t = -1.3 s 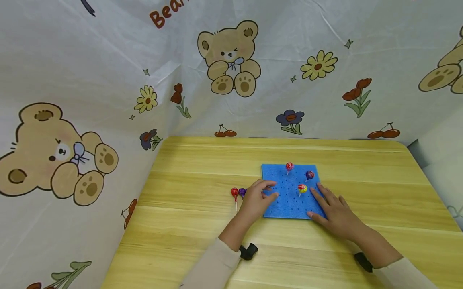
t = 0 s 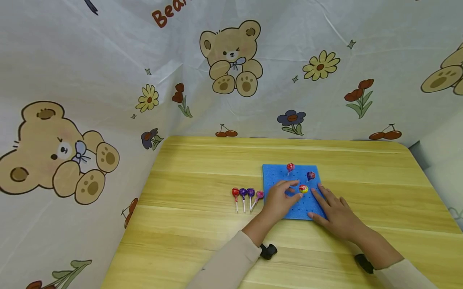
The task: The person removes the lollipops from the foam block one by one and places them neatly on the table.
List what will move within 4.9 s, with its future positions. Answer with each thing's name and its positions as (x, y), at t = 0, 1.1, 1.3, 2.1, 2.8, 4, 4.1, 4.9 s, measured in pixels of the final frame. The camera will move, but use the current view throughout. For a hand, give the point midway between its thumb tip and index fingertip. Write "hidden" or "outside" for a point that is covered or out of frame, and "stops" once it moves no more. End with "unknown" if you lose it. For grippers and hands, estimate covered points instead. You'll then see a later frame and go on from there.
yellow lollipop: (303, 189) (303, 189) (303, 188) (304, 187) (296, 186) (271, 180) (269, 180) (242, 174)
left hand: (306, 188) (310, 189) (310, 188) (311, 187) (304, 185) (278, 179) (276, 179) (248, 174)

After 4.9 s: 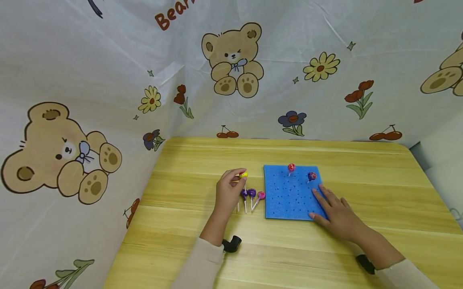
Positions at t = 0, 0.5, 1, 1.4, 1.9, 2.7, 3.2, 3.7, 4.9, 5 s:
yellow lollipop: (243, 174) (231, 177) (227, 183) (227, 189) stops
left hand: (250, 174) (238, 178) (233, 183) (233, 189) (233, 192) (234, 192) (232, 188) (233, 182) (257, 173) (260, 173)

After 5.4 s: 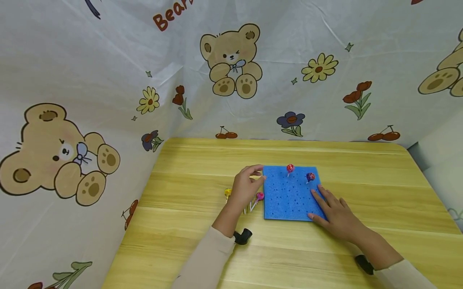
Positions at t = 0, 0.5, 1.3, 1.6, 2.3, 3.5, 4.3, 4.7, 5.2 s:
pink lollipop with red label: (290, 168) (290, 168) (290, 168) (290, 167) (290, 168) (289, 166) (281, 164) (276, 164) (268, 165)
left hand: (269, 172) (281, 171) (297, 166) (298, 164) (297, 167) (296, 165) (288, 164) (283, 164) (276, 164)

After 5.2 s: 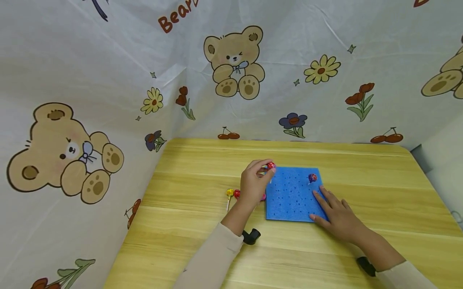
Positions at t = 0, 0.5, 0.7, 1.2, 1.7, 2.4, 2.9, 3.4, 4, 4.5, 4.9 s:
pink lollipop with red label: (271, 165) (260, 165) (256, 165) (245, 165) (236, 167) (222, 174) (218, 180) (218, 187) (221, 190) stops
left hand: (278, 165) (267, 164) (262, 164) (252, 163) (243, 165) (227, 173) (224, 179) (224, 187) (227, 191) stops

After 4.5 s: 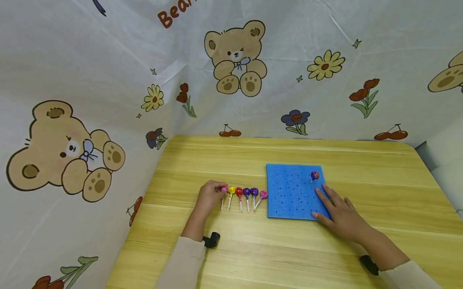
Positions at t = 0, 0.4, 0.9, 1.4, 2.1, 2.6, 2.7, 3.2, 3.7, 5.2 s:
left hand: (230, 191) (230, 190) (231, 189) (230, 187) (230, 176) (238, 171) (240, 171) (250, 171) (263, 173) (312, 178)

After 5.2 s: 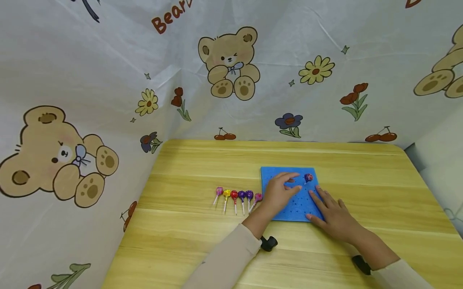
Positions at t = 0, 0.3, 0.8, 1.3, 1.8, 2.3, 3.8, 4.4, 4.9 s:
purple lollipop with red label: (308, 177) (308, 177) (309, 179) (309, 179) (311, 176) (308, 176) (283, 171) (268, 169) (249, 168)
left hand: (305, 180) (311, 179) (316, 179) (316, 178) (318, 176) (315, 176) (291, 170) (276, 169) (256, 167)

